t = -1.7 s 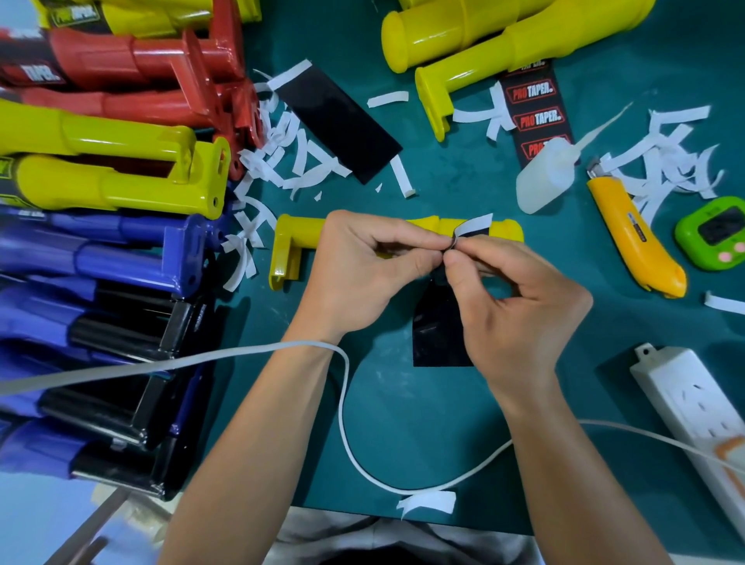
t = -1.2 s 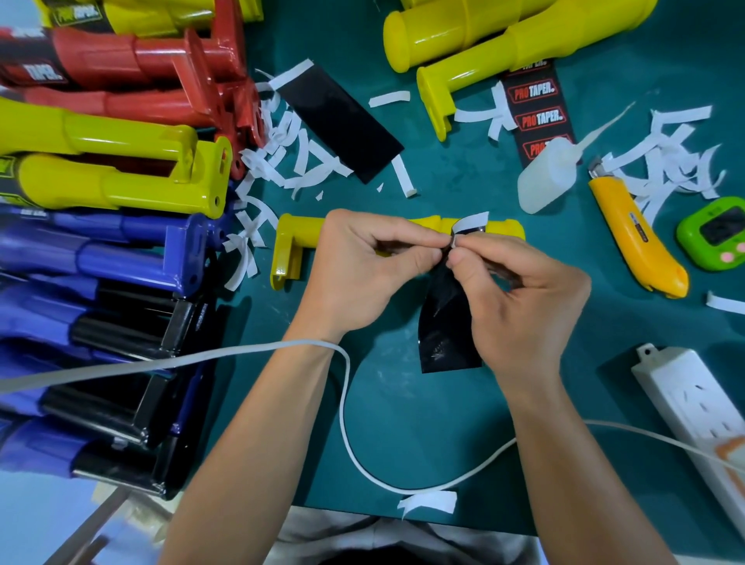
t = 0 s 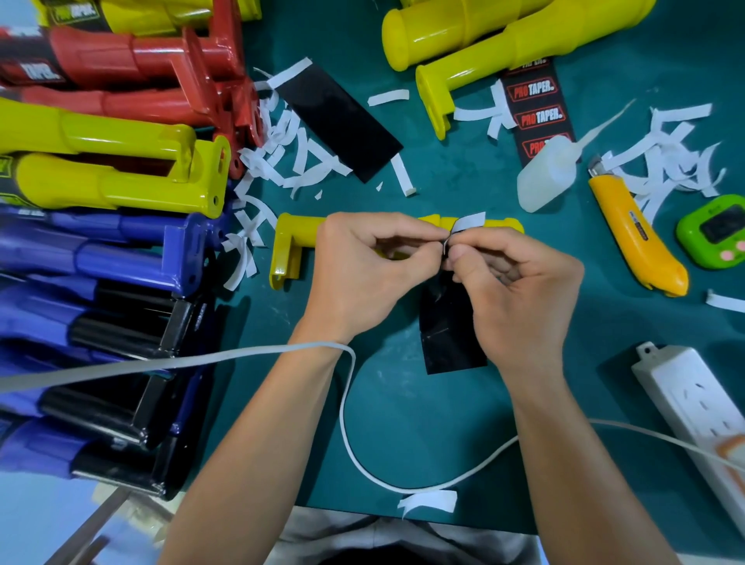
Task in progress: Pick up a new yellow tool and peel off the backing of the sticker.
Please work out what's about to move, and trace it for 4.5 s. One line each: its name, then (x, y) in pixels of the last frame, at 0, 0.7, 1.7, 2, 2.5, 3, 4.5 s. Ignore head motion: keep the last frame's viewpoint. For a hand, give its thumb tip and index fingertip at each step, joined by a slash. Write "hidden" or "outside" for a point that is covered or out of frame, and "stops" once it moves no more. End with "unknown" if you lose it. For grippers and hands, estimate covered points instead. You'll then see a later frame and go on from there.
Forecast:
left hand: (430, 244)/(447, 227) (431, 244)/(439, 229) (432, 246)/(446, 227) (441, 241)/(443, 208) (441, 252)/(446, 227) (433, 252)/(450, 232) (432, 257)/(452, 230)
right hand: (458, 248)/(451, 243) (449, 254)/(451, 245) (455, 250)/(452, 255) (457, 244)/(453, 239) (456, 247)/(452, 244) (455, 251)/(453, 247) (459, 255)/(452, 259)

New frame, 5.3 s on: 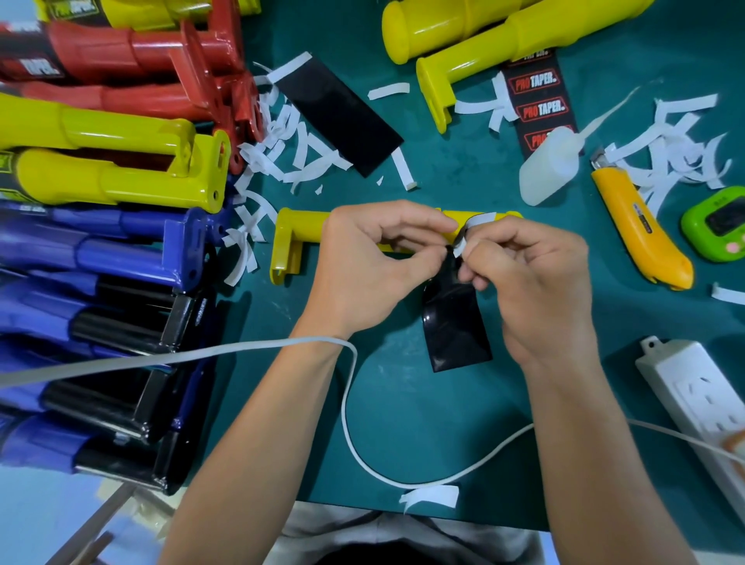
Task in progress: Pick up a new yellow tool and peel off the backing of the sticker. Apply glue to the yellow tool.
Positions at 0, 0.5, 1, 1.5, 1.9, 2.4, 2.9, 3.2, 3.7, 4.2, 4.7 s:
yellow plastic fork-shaped tool: (399, 231) (399, 231) (399, 231) (399, 231) (399, 231) (399, 231) (401, 232) (397, 218) (398, 220) (396, 210) (399, 209)
black sticker with yellow ProTaper logos: (453, 301) (449, 296) (449, 295) (448, 292) (447, 287) (447, 288) (539, 328) (477, 360) stops
white backing paper strip: (471, 224) (469, 225) (466, 225) (468, 231) (606, 255) (584, 263) (563, 271) (550, 276) stops
translucent glue bottle: (549, 167) (549, 167) (549, 167) (549, 167) (549, 167) (549, 167) (549, 167) (549, 167) (549, 167) (583, 159) (573, 206)
left hand: (433, 251)/(452, 224) (427, 241)/(446, 216) (428, 234)/(445, 206) (424, 224)/(438, 192) (420, 218)/(437, 199) (419, 220)/(432, 192) (414, 257)/(432, 205) (420, 232)/(423, 189) (429, 247)/(424, 190) (445, 238)/(432, 176) (427, 235)/(419, 180)
right hand: (470, 257)/(461, 258) (470, 255)/(459, 250) (469, 252)/(459, 248) (485, 258)/(472, 257) (634, 277)/(621, 274) (504, 235)/(507, 203) (541, 265)/(533, 267) (467, 290)/(476, 287) (583, 235)/(596, 196) (558, 155)/(562, 136) (543, 203)/(580, 188)

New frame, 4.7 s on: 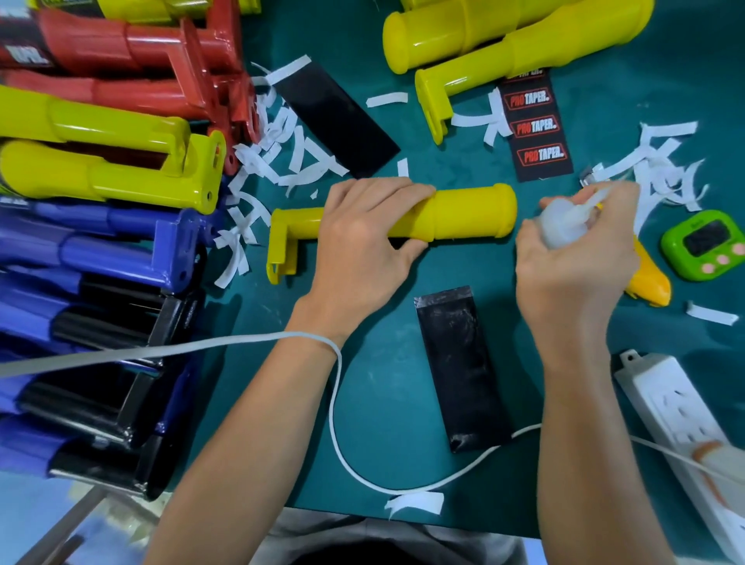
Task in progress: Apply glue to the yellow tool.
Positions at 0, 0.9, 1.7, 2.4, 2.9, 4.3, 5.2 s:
yellow plastic fork-shaped tool: (393, 218) (392, 212) (395, 220) (400, 236) (396, 225) stops
translucent glue bottle: (563, 225) (574, 204) (597, 204) (656, 202) (658, 208) (580, 169) (574, 173)
left hand: (421, 245)/(415, 191) (443, 225)/(418, 180) (441, 249)/(419, 190) (435, 269)/(432, 214) (438, 246)/(422, 200) (451, 253)/(438, 197) (450, 254)/(438, 200)
right hand: (534, 220)/(570, 207) (565, 192)/(594, 175) (568, 210)/(580, 189) (596, 212)/(605, 193) (609, 194)/(600, 190) (512, 165)/(515, 182) (512, 168)/(510, 188)

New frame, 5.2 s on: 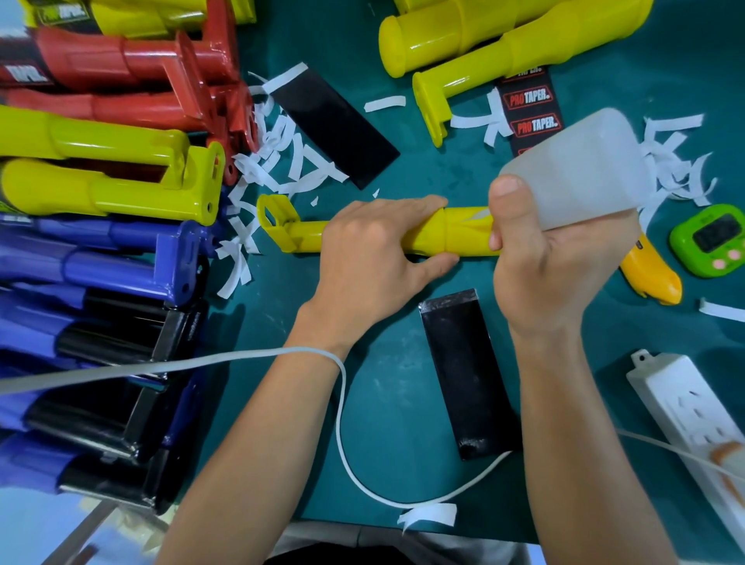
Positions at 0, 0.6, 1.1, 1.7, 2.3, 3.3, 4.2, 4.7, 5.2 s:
translucent glue bottle: (575, 172) (579, 172) (585, 175) (607, 178) (634, 176) (607, 191) (622, 190) (649, 185) (616, 189)
right hand: (512, 170)/(510, 189) (514, 170)/(513, 188) (518, 170)/(523, 187) (539, 172)/(545, 188) (566, 171)/(579, 179) (540, 185)/(535, 206) (560, 179)/(581, 181) (576, 175)/(624, 165) (553, 179)/(576, 182)

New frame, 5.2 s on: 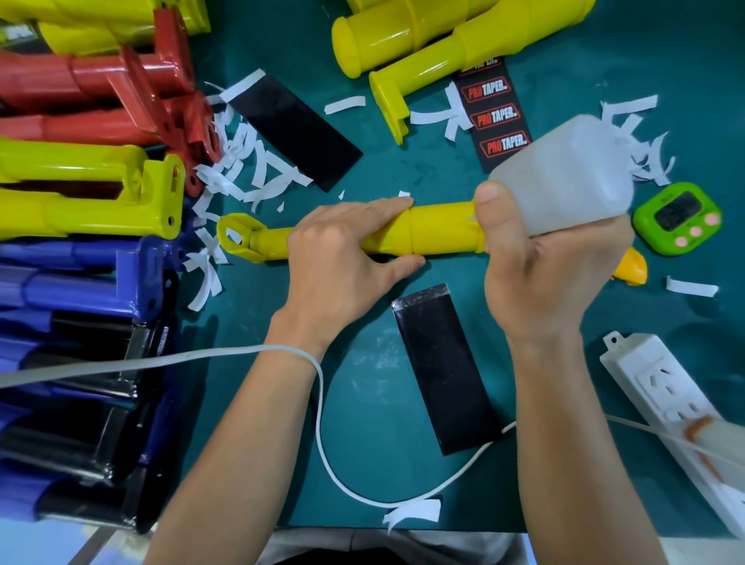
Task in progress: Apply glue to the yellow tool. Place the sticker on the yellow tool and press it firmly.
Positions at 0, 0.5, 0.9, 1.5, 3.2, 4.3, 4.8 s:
black sticker with yellow ProTaper logos: (446, 369) (446, 369) (446, 369) (446, 369) (446, 369) (457, 291) (451, 296)
translucent glue bottle: (562, 177) (598, 171) (576, 177) (522, 195) hidden (536, 198) (536, 198)
left hand: (418, 261)/(402, 201) (417, 261)/(401, 201) (419, 262)/(402, 200) (419, 260)/(401, 200) (409, 255)/(405, 192) (396, 256)/(401, 197) (395, 218)/(401, 199)
right hand: (499, 171)/(527, 173) (519, 167)/(525, 191) (505, 175)/(512, 192) (462, 190)/(484, 195) (538, 216)/(520, 223) (477, 251)/(464, 272) (472, 252)/(462, 278)

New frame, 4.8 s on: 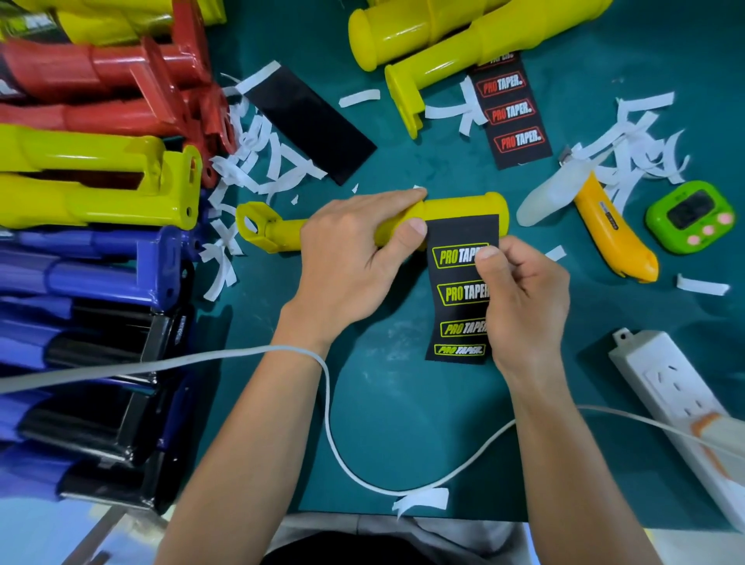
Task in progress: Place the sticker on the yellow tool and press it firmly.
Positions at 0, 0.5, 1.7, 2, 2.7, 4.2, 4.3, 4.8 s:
left hand: (412, 212)/(416, 192) (412, 211)/(415, 191) (421, 218)/(415, 192) (419, 213)/(419, 191) (417, 212)/(416, 193) (408, 234)/(417, 193) (407, 229)/(417, 192) (428, 209)/(421, 191)
right hand: (486, 246)/(475, 272) (477, 246)/(469, 274) (491, 249)/(474, 264) (487, 250)/(470, 265) (473, 254)/(458, 269) (485, 243)/(476, 275) (485, 243)/(473, 272) (485, 244)/(468, 270)

